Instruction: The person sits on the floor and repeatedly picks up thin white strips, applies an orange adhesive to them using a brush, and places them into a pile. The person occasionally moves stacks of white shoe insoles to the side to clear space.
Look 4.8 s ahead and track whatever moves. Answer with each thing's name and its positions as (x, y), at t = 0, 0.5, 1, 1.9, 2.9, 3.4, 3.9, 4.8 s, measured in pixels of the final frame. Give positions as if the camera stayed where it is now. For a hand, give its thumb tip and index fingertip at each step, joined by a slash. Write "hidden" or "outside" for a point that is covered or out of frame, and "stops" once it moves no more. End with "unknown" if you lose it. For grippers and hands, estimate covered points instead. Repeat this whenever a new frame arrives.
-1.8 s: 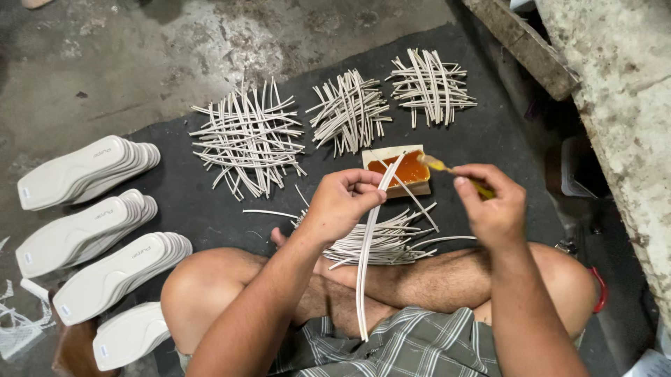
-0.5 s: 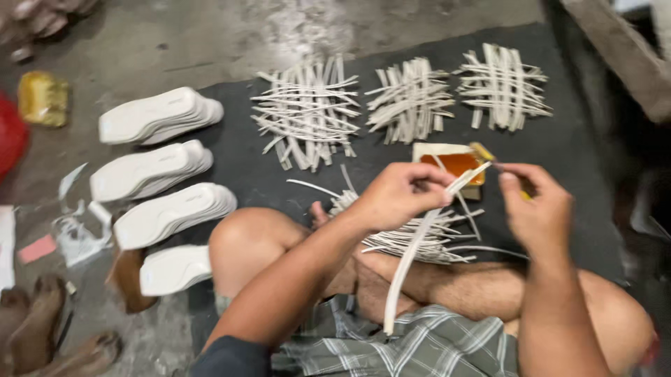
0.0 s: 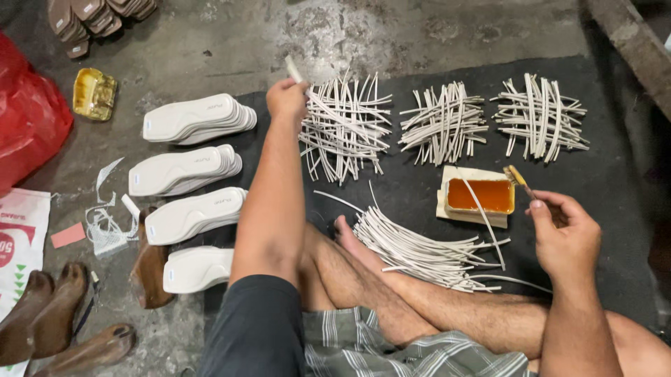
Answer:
yellow-handled glue brush: (527, 191) (517, 191) (488, 195) (609, 228) (539, 234) (554, 231) (544, 234) (537, 244)
pair of thin white strips: (486, 222) (486, 222) (490, 209) (556, 248) (492, 260) (460, 283) (452, 283) (424, 264)
left hand: (306, 83)/(301, 81) (304, 83)/(277, 97) (432, 220)/(437, 215) (490, 227)/(492, 212) (489, 222)/(488, 216) (488, 241)/(484, 241) (494, 246)/(488, 237) (461, 212)/(460, 207)
right hand: (536, 202)/(536, 194) (523, 200)/(525, 192) (483, 209)/(492, 198) (563, 227)/(568, 217) (494, 239)/(500, 228) (504, 237)/(507, 225) (503, 235)/(501, 229) (524, 234)/(524, 226)

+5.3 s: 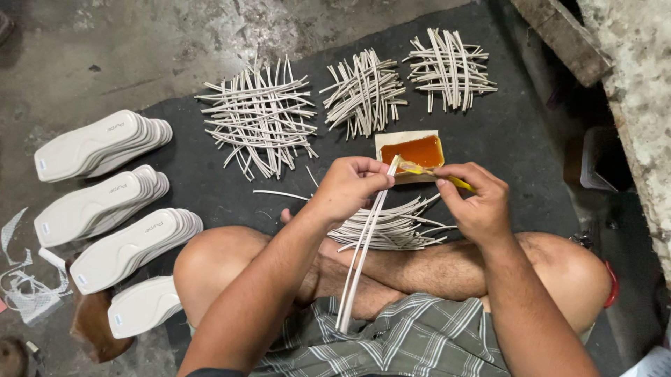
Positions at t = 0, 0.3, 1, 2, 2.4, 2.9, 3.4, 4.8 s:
yellow-handled glue brush: (441, 176) (440, 175) (446, 185) (438, 183) (464, 183) (448, 171) (462, 164) (464, 152)
pair of thin white strips: (362, 243) (363, 247) (377, 181) (356, 167) (383, 225) (367, 232) (368, 230) hidden
left hand: (390, 179)/(391, 176) (394, 186)/(395, 181) (350, 127)/(345, 122) (406, 195)/(416, 181) (420, 191)/(418, 178) (406, 180)/(406, 171) (406, 186)/(407, 178) (341, 207)/(350, 196)
right hand: (441, 179)/(439, 169) (440, 178)/(439, 166) (422, 198)/(417, 194) (420, 195)/(419, 198) (432, 183)/(433, 179) (450, 174)/(454, 164) (461, 168)/(462, 158) (465, 154)/(467, 146)

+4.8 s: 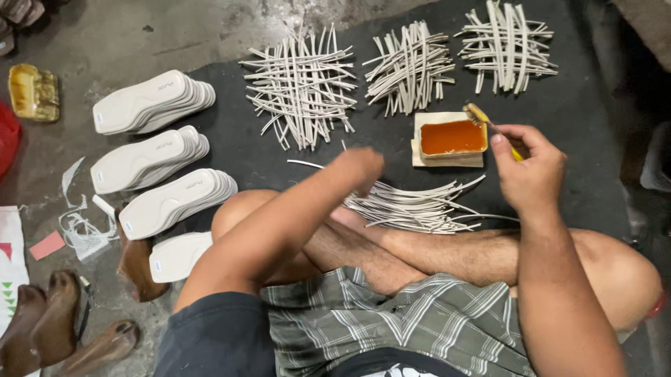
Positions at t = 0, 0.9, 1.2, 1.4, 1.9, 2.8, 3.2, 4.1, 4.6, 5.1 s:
yellow-handled glue brush: (497, 132) (416, 180) (453, 156) (455, 156) (481, 151) (474, 154) (453, 151) (417, 173) (429, 161) (444, 159)
pair of thin white strips: hidden hidden (423, 170) (420, 167) (412, 240) (388, 235) (377, 231) (394, 173) (397, 152) (379, 121)
left hand: (361, 185)/(372, 175) (361, 207)/(365, 175) (413, 165)/(410, 148) (415, 159)/(413, 146) (427, 193)/(429, 182) (425, 180)/(424, 174) (410, 168)/(409, 162) (386, 111)/(381, 106) (369, 100)/(367, 95) (337, 83)/(336, 82)
right hand: (498, 134)/(501, 126) (408, 198)/(408, 194) (426, 178)/(424, 177) (425, 178)/(423, 175) (452, 175)/(441, 166) (444, 163)/(442, 154) (456, 154)/(459, 144) (400, 190)/(395, 194) (413, 171)/(399, 182) (419, 173)/(417, 178)

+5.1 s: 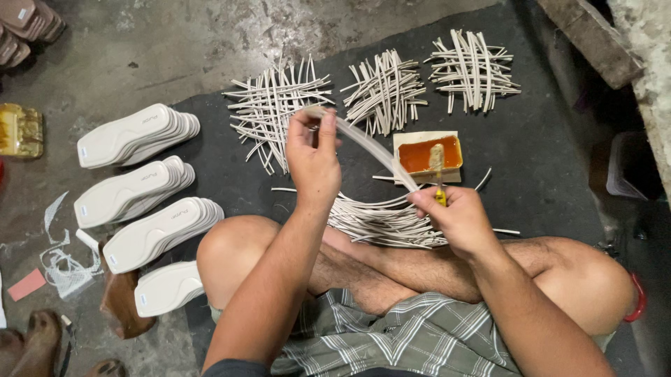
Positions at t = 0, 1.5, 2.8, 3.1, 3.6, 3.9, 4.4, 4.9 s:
yellow-handled glue brush: (439, 183) (469, 183) (480, 153) (471, 155) (488, 158) (535, 149) (523, 176) (484, 171)
pair of thin white strips: (375, 149) (385, 248) hidden hidden hidden hidden hidden hidden
pair of thin white strips: hidden hidden hidden (430, 188) (462, 163) (515, 202) (452, 213) (426, 249)
left hand: (334, 115)/(332, 114) (419, 192)/(423, 181) (361, 136)/(361, 129) (385, 179)/(390, 180) (426, 180)/(426, 174) (419, 199)/(429, 190) (438, 200)/(442, 186) (433, 207)/(437, 197)
right hand: (416, 197)/(414, 202) (472, 182)/(472, 172) (482, 156)/(483, 147) (461, 164)/(468, 152) (473, 166)/(476, 161) (500, 160)/(504, 153) (484, 186)/(485, 178) (448, 192)/(449, 192)

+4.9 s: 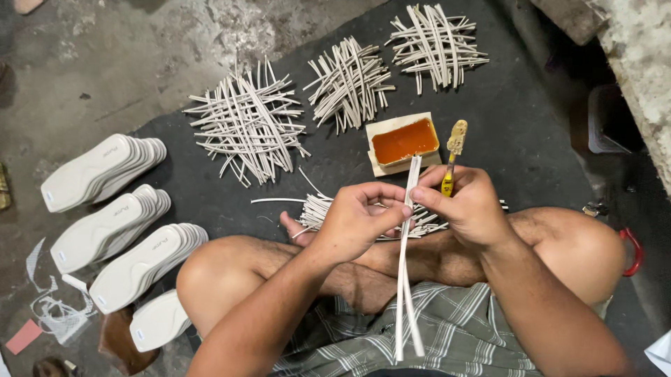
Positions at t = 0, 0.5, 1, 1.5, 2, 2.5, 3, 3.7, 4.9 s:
yellow-handled glue brush: (451, 165) (430, 166) (433, 173) (439, 171) (406, 192) (424, 173) (444, 166) (438, 173) (441, 150)
pair of thin white strips: (405, 254) (391, 256) (370, 256) (379, 249) (338, 162) (335, 175) (378, 250) (361, 246) (253, 131)
left hand: (405, 210)/(409, 198) (396, 200)/(395, 194) (382, 199)/(383, 186) (385, 193)/(384, 179) (301, 128)/(295, 124) (393, 194)/(404, 180) (405, 201)/(405, 187) (388, 185)/(390, 174) (213, 117)/(210, 114)
right hand: (418, 191)/(419, 192) (422, 177)/(417, 163) (438, 176)/(436, 166) (419, 177)/(423, 163) (387, 202)/(381, 206) (410, 185)/(411, 189) (417, 185)/(419, 184) (443, 174)/(441, 165) (444, 150)/(444, 142)

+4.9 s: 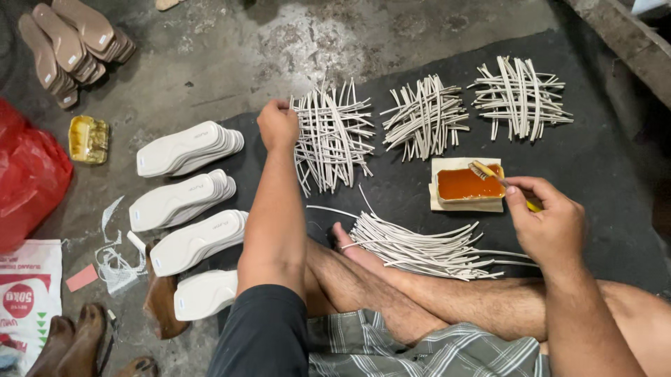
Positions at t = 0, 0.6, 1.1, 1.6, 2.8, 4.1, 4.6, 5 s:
yellow-handled glue brush: (507, 186) (514, 182) (500, 199) (559, 188) (545, 209) (512, 203) (485, 197) (486, 189)
pair of thin white strips: hidden hidden (460, 209) (455, 215) (446, 265) (410, 248) (405, 253) (406, 253)
left hand: (289, 112)/(287, 108) (392, 216)/(401, 202) (414, 232)/(422, 229) (441, 217)/(444, 217) (470, 221)/(472, 208) (424, 198)/(426, 191) (430, 197)/(435, 191) (431, 205)/(436, 198)
right hand: (511, 188)/(512, 179) (519, 184)/(519, 174) (490, 208)/(496, 195) (526, 205)/(527, 200) (500, 219)/(500, 213) (496, 197)/(495, 189) (480, 202)/(481, 190) (486, 193)/(487, 183)

